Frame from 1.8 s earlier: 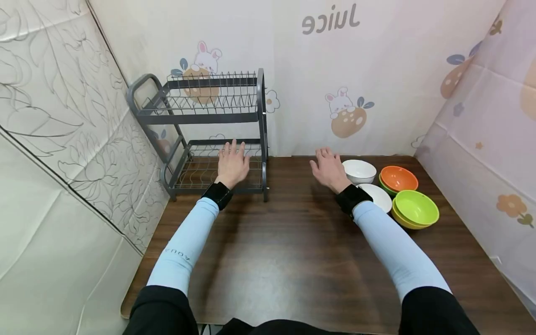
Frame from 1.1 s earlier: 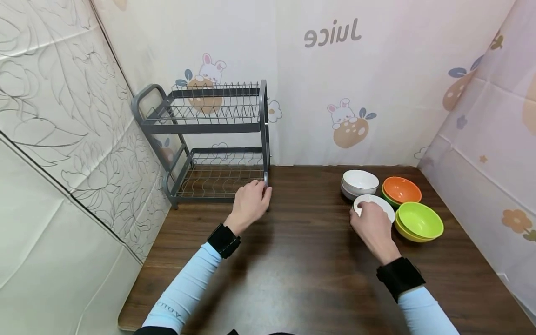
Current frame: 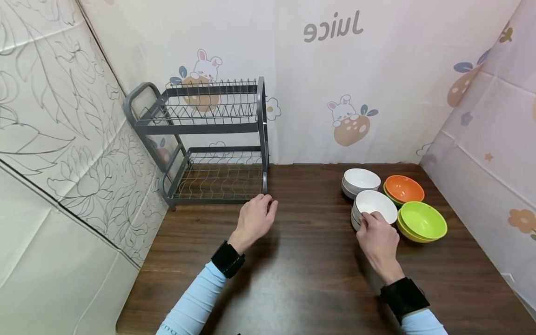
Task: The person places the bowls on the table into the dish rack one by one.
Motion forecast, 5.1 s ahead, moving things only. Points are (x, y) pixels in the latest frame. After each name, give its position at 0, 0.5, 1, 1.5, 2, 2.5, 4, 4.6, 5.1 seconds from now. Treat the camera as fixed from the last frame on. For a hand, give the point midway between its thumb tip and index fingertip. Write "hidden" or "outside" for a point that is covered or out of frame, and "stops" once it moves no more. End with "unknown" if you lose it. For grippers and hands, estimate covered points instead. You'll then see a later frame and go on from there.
white ceramic bowl: (376, 206) (348, 196) (317, 189) (293, 191) (286, 191) (266, 184) (198, 160) (195, 155) (196, 151)
left hand: (282, 206) (289, 205) (293, 194) (290, 194) (287, 198) (272, 195) (207, 167) (204, 162) (205, 158)
right hand: (371, 218) (349, 209) (321, 204) (299, 209) (292, 213) (290, 211) (297, 215) (300, 217) (304, 219)

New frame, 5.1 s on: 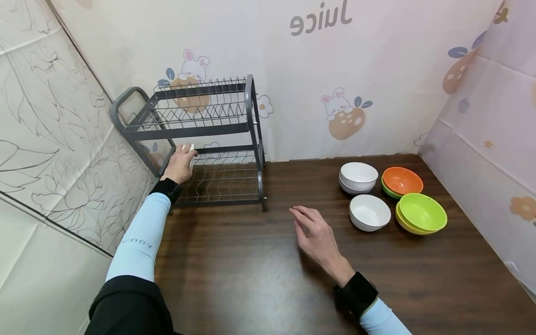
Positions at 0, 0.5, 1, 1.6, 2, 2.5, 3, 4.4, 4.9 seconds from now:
lime green bowl: (423, 212) (423, 212) (423, 212) (423, 212) (423, 212) (423, 212) (425, 211) (385, 191) (347, 190)
left hand: (199, 160) (197, 160) (195, 163) (205, 157) (222, 179) (247, 200) (249, 202) (258, 196) (278, 193)
right hand: (301, 217) (303, 217) (302, 218) (312, 219) (384, 213) (430, 227) (426, 227) (389, 203) (352, 204)

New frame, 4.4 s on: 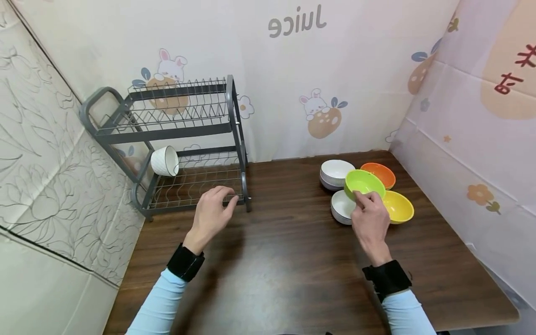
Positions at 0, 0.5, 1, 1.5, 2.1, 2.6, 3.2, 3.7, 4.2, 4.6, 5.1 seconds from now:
lime green bowl: (364, 185) (330, 186) (305, 187) (287, 187) (280, 188) (251, 186) (192, 170) (183, 161) (188, 158) stops
left hand: (243, 196) (263, 193) (283, 190) (284, 193) (281, 196) (257, 198) (203, 177) (193, 165) stops
right hand: (367, 196) (334, 199) (310, 204) (293, 205) (285, 209) (285, 206) (289, 206) (292, 207) stops

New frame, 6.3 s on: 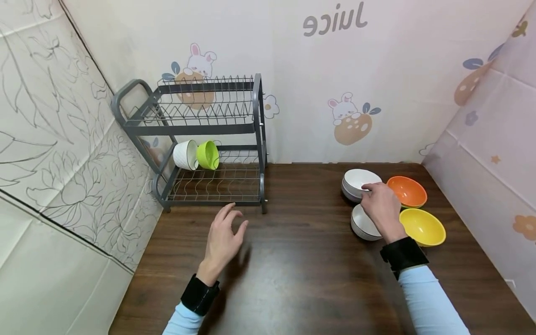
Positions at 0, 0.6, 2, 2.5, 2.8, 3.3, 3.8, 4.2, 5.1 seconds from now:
white bowl with dark rim: (361, 181) (361, 181) (359, 177) (343, 181) (335, 181) (318, 185) (300, 193) (289, 200) (280, 202)
left hand: (252, 221) (256, 223) (261, 221) (262, 221) (263, 221) (270, 216) (284, 209) (286, 210) (277, 216)
right hand: (373, 191) (370, 192) (362, 189) (348, 196) (340, 197) (326, 204) (311, 215) (301, 225) (293, 229)

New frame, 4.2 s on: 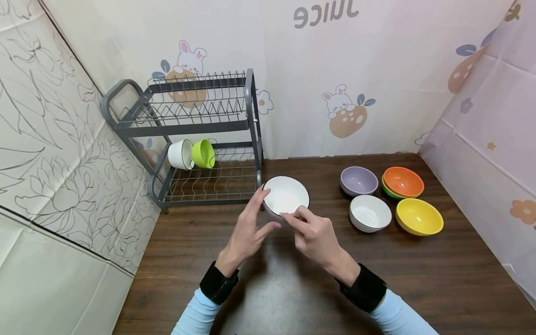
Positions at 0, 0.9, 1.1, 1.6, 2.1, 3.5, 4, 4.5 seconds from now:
white bowl with dark rim: (286, 196) (276, 199) (273, 197) (257, 191) (223, 174) (223, 150) stops
left hand: (284, 207) (275, 213) (273, 213) (263, 208) (233, 190) (234, 157) stops
right hand: (299, 221) (291, 225) (288, 224) (279, 222) (289, 212) (295, 214) (299, 215) (299, 216)

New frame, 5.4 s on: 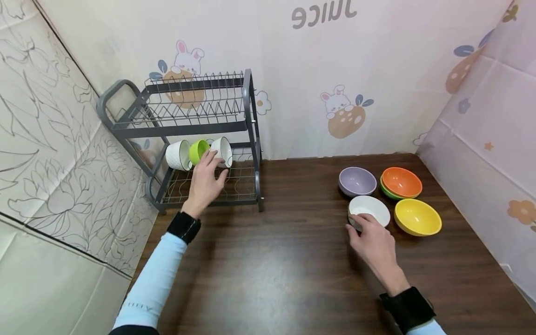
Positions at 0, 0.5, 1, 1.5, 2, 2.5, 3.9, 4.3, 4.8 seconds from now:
white ceramic bowl: (369, 211) (368, 212) (368, 211) (365, 212) (357, 202) (348, 196) (297, 194) (288, 194) (277, 194)
left hand: (233, 166) (248, 196) (250, 207) (253, 208) (257, 208) (264, 207) (289, 202) (287, 205) (280, 210)
right hand: (358, 222) (367, 226) (370, 225) (368, 225) (359, 217) (353, 213) (305, 216) (297, 217) (289, 217)

